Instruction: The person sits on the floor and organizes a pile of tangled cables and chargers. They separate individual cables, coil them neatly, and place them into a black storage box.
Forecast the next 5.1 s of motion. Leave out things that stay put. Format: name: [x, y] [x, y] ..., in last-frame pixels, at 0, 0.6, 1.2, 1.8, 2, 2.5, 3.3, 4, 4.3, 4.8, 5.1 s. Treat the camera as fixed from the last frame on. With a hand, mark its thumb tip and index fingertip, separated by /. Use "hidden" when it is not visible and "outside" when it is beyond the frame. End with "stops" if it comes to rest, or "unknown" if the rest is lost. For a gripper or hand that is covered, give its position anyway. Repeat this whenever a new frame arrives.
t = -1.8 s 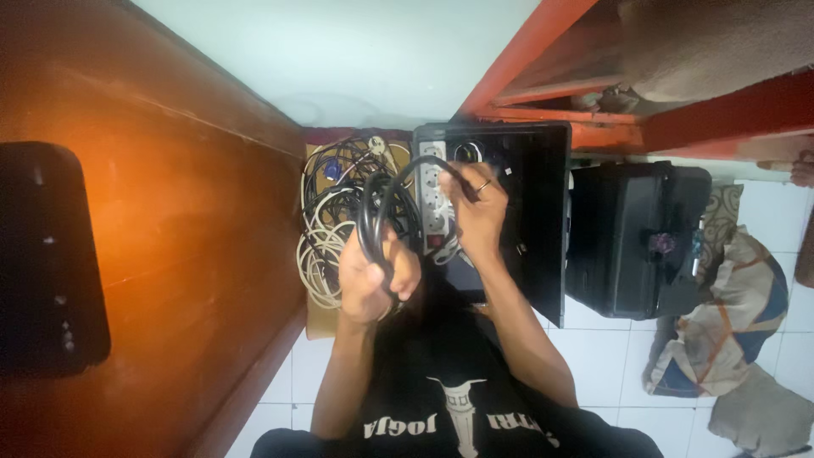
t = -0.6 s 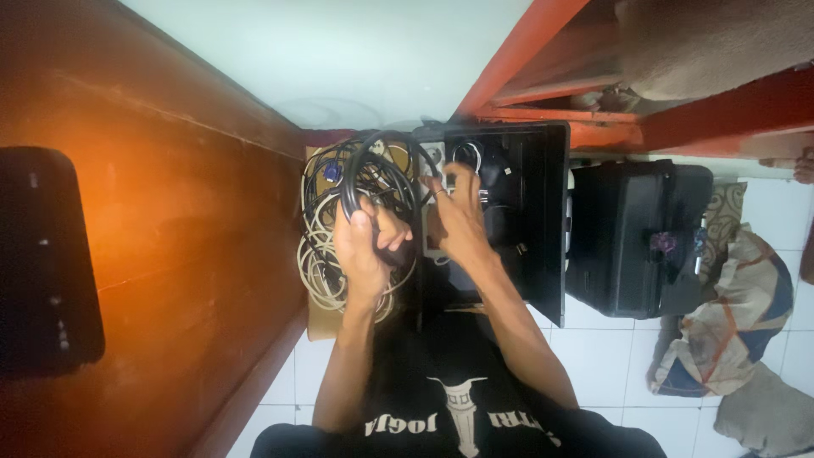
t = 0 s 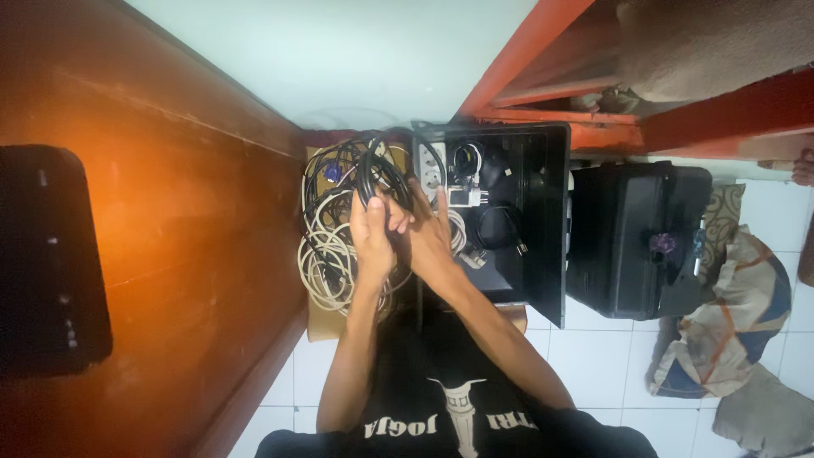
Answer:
thick black power cord: [379, 181] [363, 185] [375, 193] [371, 199] [367, 199] [358, 196] [365, 186] [384, 191] [392, 183] [418, 200] [423, 201]
left hand: [375, 196]/[385, 198] [359, 188]/[367, 191] [378, 189]/[391, 182] [356, 194]/[379, 187] [326, 195]/[350, 190] [306, 195]/[328, 184] [368, 196]/[354, 188] [394, 208]/[386, 212] [406, 213]/[389, 216] [422, 234]/[400, 230] [421, 238]/[408, 230]
right hand: [389, 225]/[381, 188] [425, 231]/[430, 229] [417, 221]/[399, 239] [411, 224]/[391, 226] [414, 222]/[406, 236] [411, 259]/[408, 251] [396, 228]/[401, 224] [400, 226]/[406, 203] [404, 223]/[407, 201] [470, 201]/[459, 180] [496, 172]/[466, 164]

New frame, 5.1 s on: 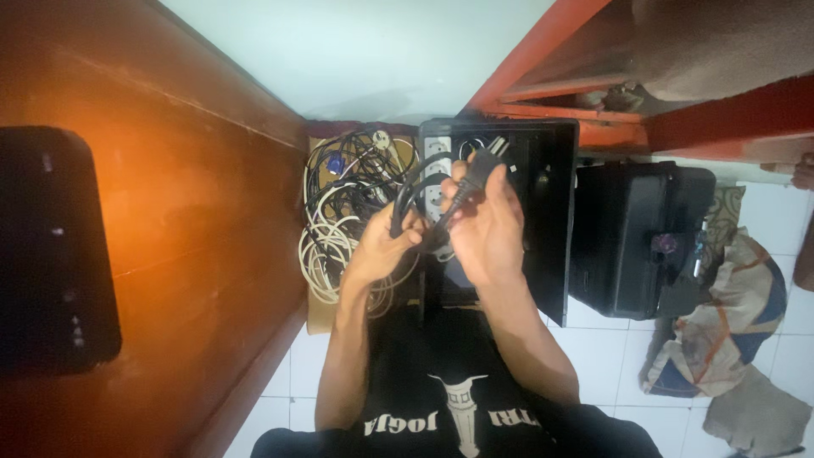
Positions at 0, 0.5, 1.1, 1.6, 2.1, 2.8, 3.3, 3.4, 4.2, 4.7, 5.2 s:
thick black power cord: [429, 197] [416, 184] [417, 198] [394, 201] [387, 196] [381, 205] [382, 206] [387, 212] [421, 202] [404, 202] [412, 203]
left hand: [425, 235]/[411, 226] [420, 222]/[406, 213] [417, 217]/[417, 208] [339, 196]/[393, 180] [353, 197]/[383, 159] [363, 214]/[372, 158] [344, 196]/[368, 169] [347, 197]/[370, 172] [381, 206]/[403, 187] [366, 196]/[410, 202] [397, 210]/[414, 215]
right hand: [505, 169]/[474, 160] [415, 224]/[410, 213] [387, 255]/[384, 231] [411, 240]/[400, 237] [386, 250]/[387, 234] [391, 263]/[390, 249] [391, 249]/[404, 224] [399, 238]/[420, 205] [439, 200]/[438, 180] [401, 231]/[406, 202] [414, 216]/[426, 176]

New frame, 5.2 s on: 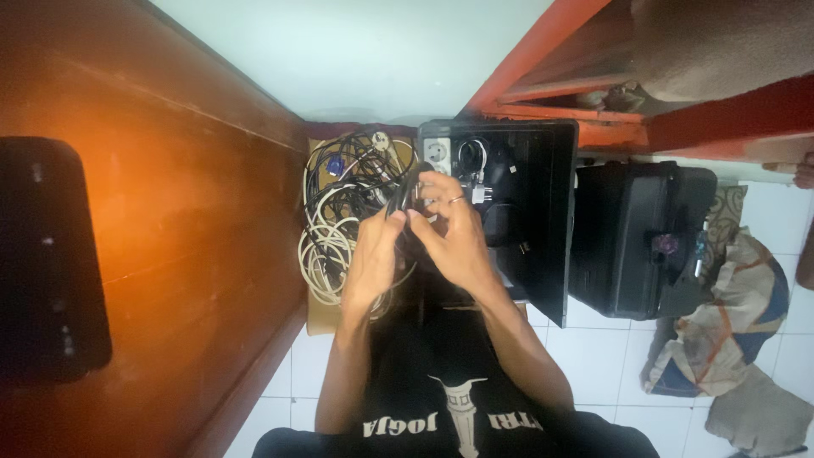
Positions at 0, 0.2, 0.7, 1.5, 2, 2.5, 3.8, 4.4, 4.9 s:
thick black power cord: [410, 204] [410, 202] [423, 212] [421, 216] [415, 222] [419, 205] [419, 203] [416, 204] [413, 196]
left hand: [394, 211]/[411, 215] [390, 195]/[403, 188] [396, 211]/[425, 208] [356, 204]/[414, 221] [379, 223]/[420, 204] [410, 216]/[412, 224] [403, 262]/[409, 190] [379, 237]/[402, 195] [373, 224]/[390, 185]
right hand: [412, 217]/[422, 177] [406, 222]/[418, 181] [441, 185]/[448, 162] [468, 171]/[461, 159] [426, 200]/[414, 189] [459, 194]/[434, 183] [467, 197]/[437, 173] [424, 223]/[429, 185] [424, 235]/[420, 221]

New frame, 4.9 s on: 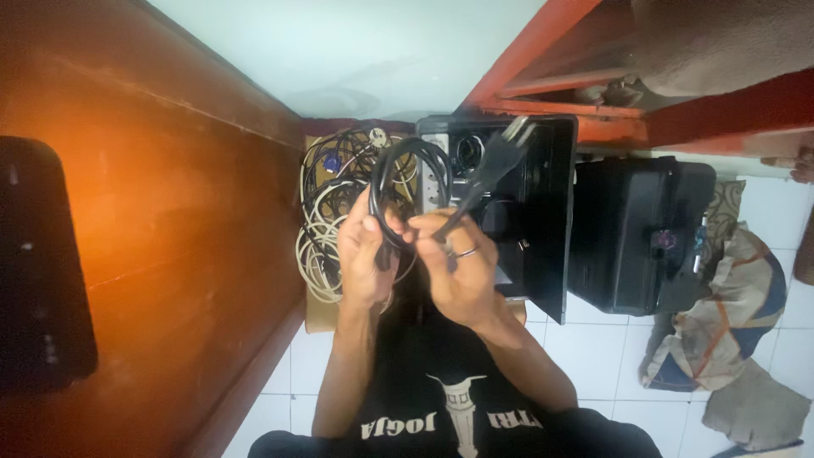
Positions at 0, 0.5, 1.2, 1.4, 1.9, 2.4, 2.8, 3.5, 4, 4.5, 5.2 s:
thick black power cord: [411, 193] [421, 198] [408, 212] [421, 224] [410, 237] [390, 220] [415, 219] [423, 218] [422, 227] [468, 222] [532, 221]
left hand: [370, 222]/[388, 183] [381, 217]/[398, 184] [420, 235]/[411, 200] [415, 246]/[411, 211] [380, 237]/[394, 216] [342, 211]/[358, 191] [408, 216]/[380, 173] [412, 216]/[389, 170] [407, 220]/[386, 182] [442, 248]/[412, 219] [499, 228]/[483, 212]
right hand: [422, 234]/[418, 219] [412, 219]/[420, 194] [404, 229]/[405, 207] [396, 225]/[421, 199] [414, 225]/[419, 179] [426, 213]/[426, 177] [439, 205]/[437, 182] [457, 193]/[455, 179] [461, 208]/[451, 191] [507, 208]/[499, 195] [539, 233]/[569, 204]

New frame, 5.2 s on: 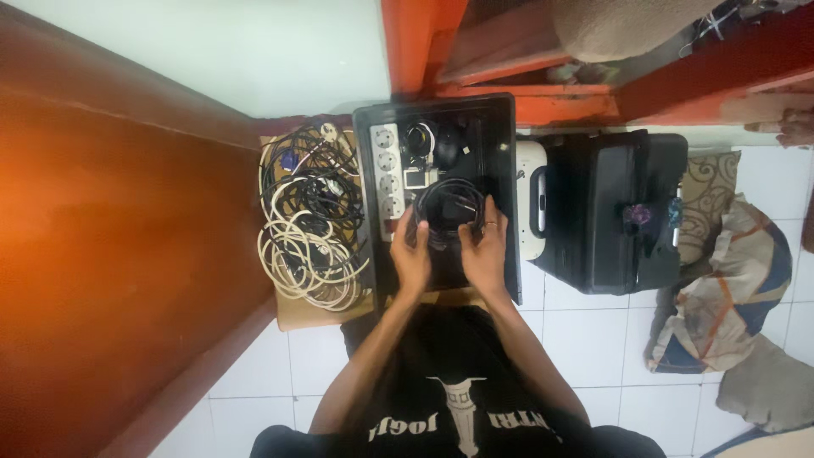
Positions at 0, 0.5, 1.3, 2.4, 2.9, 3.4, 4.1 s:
thick black power cord: [450, 214] [453, 208] [450, 203] [374, 197] stops
black VGA cable with blue connector: [291, 164] [291, 164] [291, 164] [291, 164] [291, 164] [275, 165] [291, 199]
left hand: [424, 222]/[413, 208] [425, 217]/[413, 205] [427, 216]/[412, 197] [324, 198]/[310, 167] [297, 183]/[276, 152] [299, 186]/[299, 179] [292, 220]/[289, 237]
right hand: [462, 226]/[490, 196] [441, 231]/[479, 201] [434, 235]/[459, 206] [314, 205]/[334, 164] [293, 184]/[302, 159] [281, 186]/[294, 160] [284, 186]/[289, 152]

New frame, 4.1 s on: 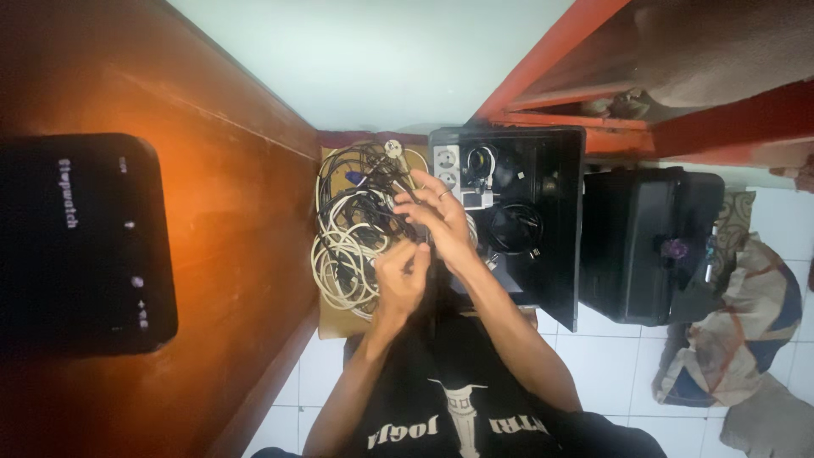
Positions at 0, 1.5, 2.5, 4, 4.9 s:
black VGA cable with blue connector: [388, 216] [437, 220] [426, 200] [425, 188] [415, 224]
left hand: [425, 245]/[417, 261] [428, 244]/[418, 222] [411, 221]/[424, 204] [419, 219]/[422, 209] [421, 224]/[428, 216]
right hand: [411, 209]/[414, 174] [488, 203]/[481, 195] [456, 231]/[460, 224] [458, 224]/[455, 207] [455, 230]/[449, 218]

